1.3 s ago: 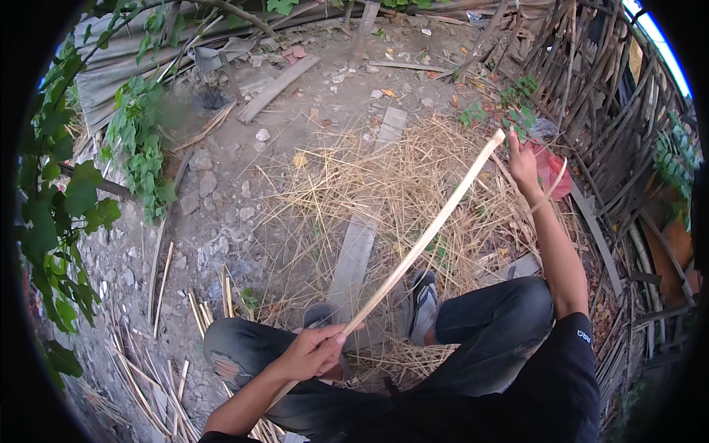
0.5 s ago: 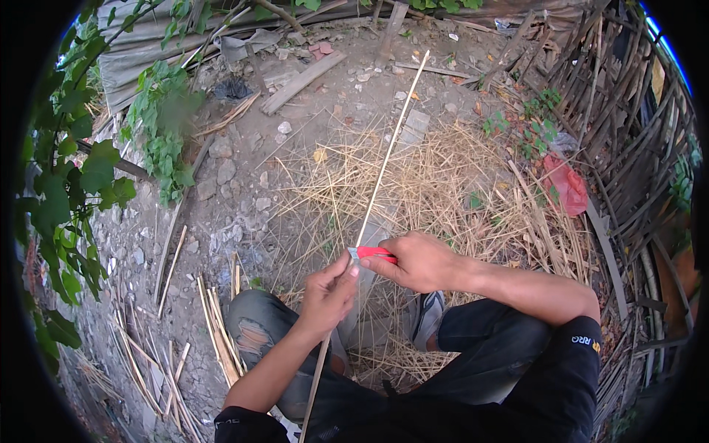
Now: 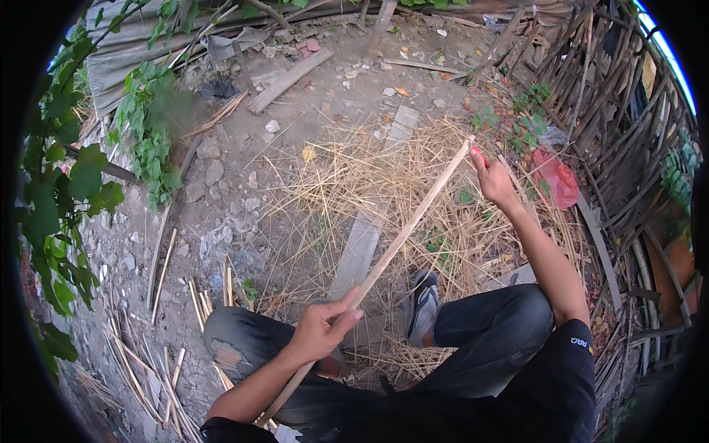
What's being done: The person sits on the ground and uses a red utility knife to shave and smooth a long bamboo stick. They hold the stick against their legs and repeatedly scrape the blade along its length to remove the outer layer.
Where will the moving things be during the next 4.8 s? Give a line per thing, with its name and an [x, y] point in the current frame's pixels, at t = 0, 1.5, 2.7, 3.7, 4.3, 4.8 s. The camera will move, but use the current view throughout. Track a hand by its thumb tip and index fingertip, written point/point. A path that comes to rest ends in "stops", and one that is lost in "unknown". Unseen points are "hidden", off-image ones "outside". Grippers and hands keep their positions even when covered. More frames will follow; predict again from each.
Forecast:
long bamboo stick: [379, 268] [387, 278] [340, 239] [378, 275] [357, 234] [392, 226]
red utility knife: [479, 155] [511, 148] [369, 208] [483, 136] [403, 178] [437, 143]
left hand: [358, 314]/[355, 289] [359, 329]/[358, 306] [336, 273]/[333, 243] [353, 322]/[362, 297] [340, 275]/[356, 254] [356, 304]/[364, 271]
right hand: [470, 150]/[482, 178] [499, 148]/[499, 151] [361, 213]/[381, 222] [480, 134]/[487, 157] [381, 191]/[389, 204] [419, 148]/[422, 161]

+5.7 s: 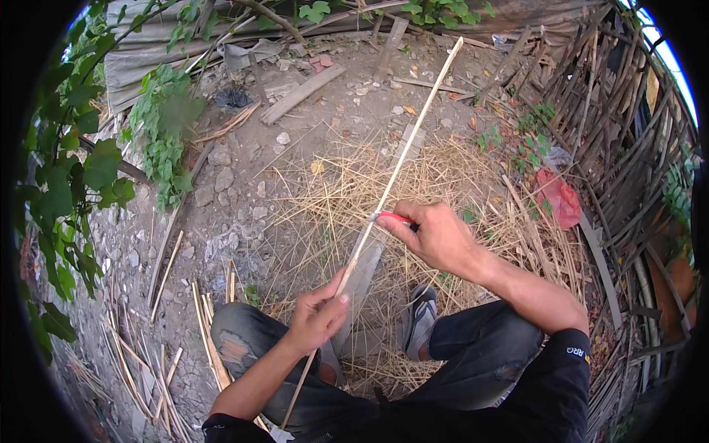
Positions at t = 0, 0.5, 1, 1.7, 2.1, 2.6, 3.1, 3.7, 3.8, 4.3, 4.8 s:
long bamboo stick: [367, 231] [354, 223] [348, 222] [358, 230] [323, 228] [344, 228] [384, 272] [361, 229] [362, 238] [383, 280] [377, 270]
red utility knife: [393, 220] [371, 220] [362, 237] [375, 224] [372, 223] [356, 245] [496, 145] [377, 244] [399, 201] [494, 153] [509, 141]
left hand: [343, 300]/[347, 268] [333, 294]/[338, 262] [331, 289]/[335, 258] [347, 287]/[342, 256] [315, 275]/[318, 250] [322, 278]/[337, 256] [338, 328]/[354, 304] [333, 291]/[349, 267] [331, 299]/[347, 275] [331, 335]/[348, 313] [321, 325]/[337, 307]
right hand: [385, 218]/[399, 218] [366, 219]/[380, 218] [351, 242]/[363, 243] [354, 239]/[369, 241] [360, 236]/[369, 234] [353, 256]/[368, 246] [491, 141]/[491, 155] [369, 250]/[386, 248] [390, 203]/[404, 216] [489, 148]/[497, 165] [510, 142]/[505, 166]

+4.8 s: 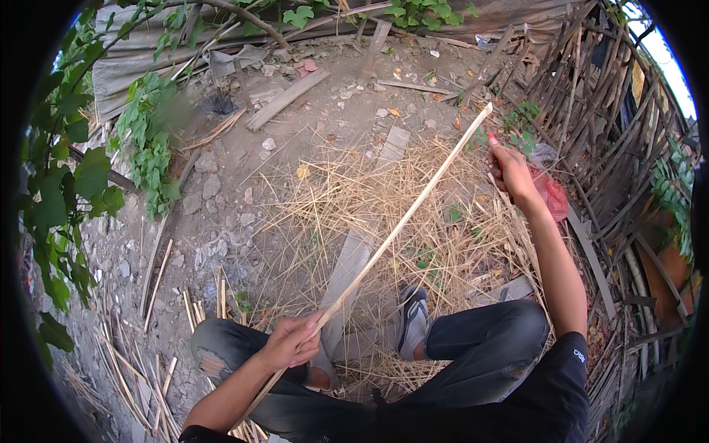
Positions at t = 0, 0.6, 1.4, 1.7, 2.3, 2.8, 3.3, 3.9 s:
long bamboo stick: [364, 271] [347, 247] [387, 280] [381, 307] [403, 358] [381, 375] [377, 363] [389, 356]
red utility knife: [492, 140] [361, 260] [514, 160] [562, 178] [586, 235] [584, 256] [564, 270] [548, 294]
left hand: [311, 327]/[327, 309] [330, 296]/[332, 271] [339, 340]/[343, 315] [298, 386]/[300, 362] [316, 416]/[324, 402] [304, 413]/[314, 400] [287, 403]/[301, 393] [313, 402]/[324, 389]
right hand: [493, 140]/[489, 164] [355, 264]/[376, 264] [514, 161]/[518, 170] [558, 176]/[561, 183] [571, 222]/[574, 219] [570, 245]/[565, 251] [560, 263]/[561, 275] [544, 294]/[531, 294]

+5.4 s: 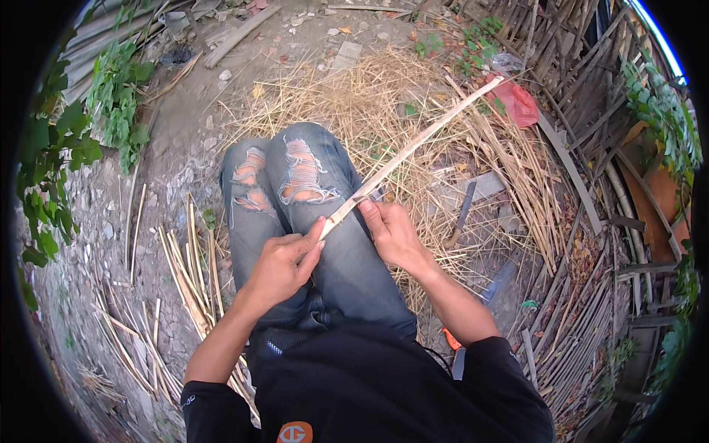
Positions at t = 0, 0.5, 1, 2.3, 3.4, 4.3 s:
long bamboo stick: [357, 198] [357, 199] [371, 210] [331, 146] [289, 140] [344, 196]
red utility knife: hidden hidden [376, 250] [373, 186] [471, 197] [343, 219]
left hand: [320, 248]/[324, 220] [321, 246]/[323, 223] [337, 246]/[340, 226] [309, 175]/[315, 153] [259, 173]/[278, 181] [302, 238]/[314, 252]
right hand: [368, 193]/[370, 215] [348, 209]/[364, 239] [360, 229]/[384, 254] [329, 178]/[329, 174] [474, 166]/[457, 174] [336, 221]/[354, 222]

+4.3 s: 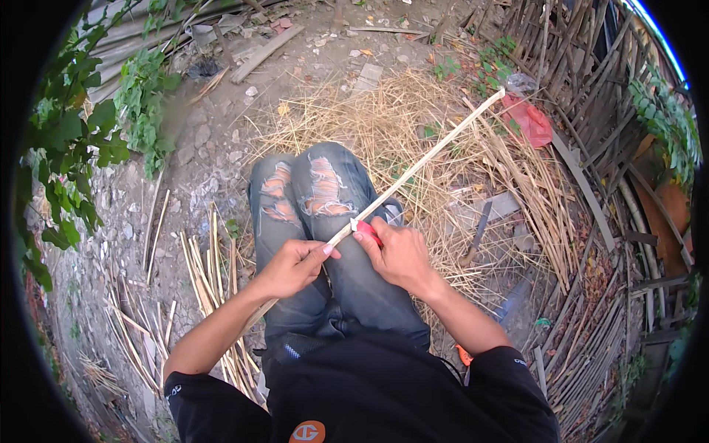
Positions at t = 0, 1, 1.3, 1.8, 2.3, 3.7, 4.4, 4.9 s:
long bamboo stick: [368, 210] [367, 219] [360, 211] [404, 219] [427, 181] [373, 218] [375, 243] [328, 253]
red utility knife: [367, 231] [366, 240] [381, 204] [538, 166] [481, 156] [444, 149] [428, 203] [385, 227]
left hand: [327, 247]/[337, 262] [327, 257]/[342, 272] [318, 254]/[333, 268] [313, 277]/[325, 293] [338, 256]/[350, 242] [334, 285]/[336, 264] [337, 288]/[340, 274] [303, 281]/[303, 278]
right hand: [360, 233]/[377, 235] [359, 244]/[373, 241] [377, 209]/[392, 211] [532, 156]/[520, 169] [450, 148]/[445, 147] [443, 150]/[437, 166] [408, 194]/[408, 201] [383, 224]/[379, 232]

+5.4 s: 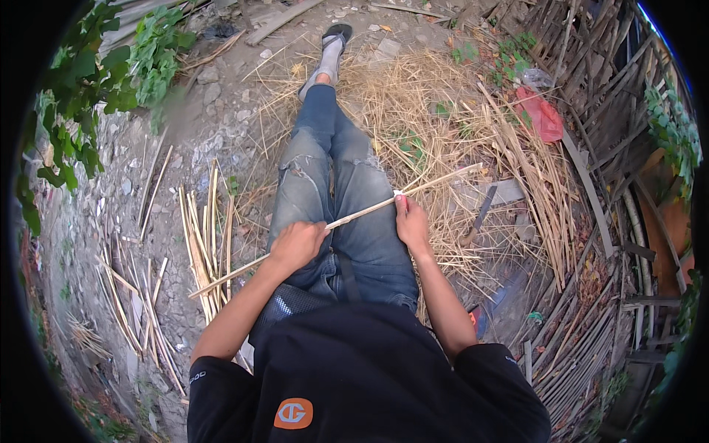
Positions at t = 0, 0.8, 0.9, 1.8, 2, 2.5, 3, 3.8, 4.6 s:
long bamboo stick: [341, 221] [350, 217] [352, 214] [357, 214] [357, 213] [357, 209] [355, 210] [350, 212] [307, 229]
red utility knife: [399, 199] [384, 207] [384, 205] [399, 197] [394, 198] [403, 196] [383, 207] [401, 207] [420, 198]
left hand: [325, 232]/[320, 233] [350, 219]/[345, 220] [355, 216]/[349, 217] [355, 218]/[348, 217] [354, 218]/[348, 217] [348, 215]/[343, 218] [345, 216]/[340, 217] [344, 218]/[336, 219] [259, 251]/[258, 242]
right hand: [400, 196]/[401, 202] [385, 202]/[385, 210] [383, 202]/[383, 210] [379, 197]/[390, 212] [375, 204]/[385, 210] [393, 192]/[393, 200] [381, 206]/[385, 208] [392, 201]/[395, 206] [414, 193]/[417, 201]

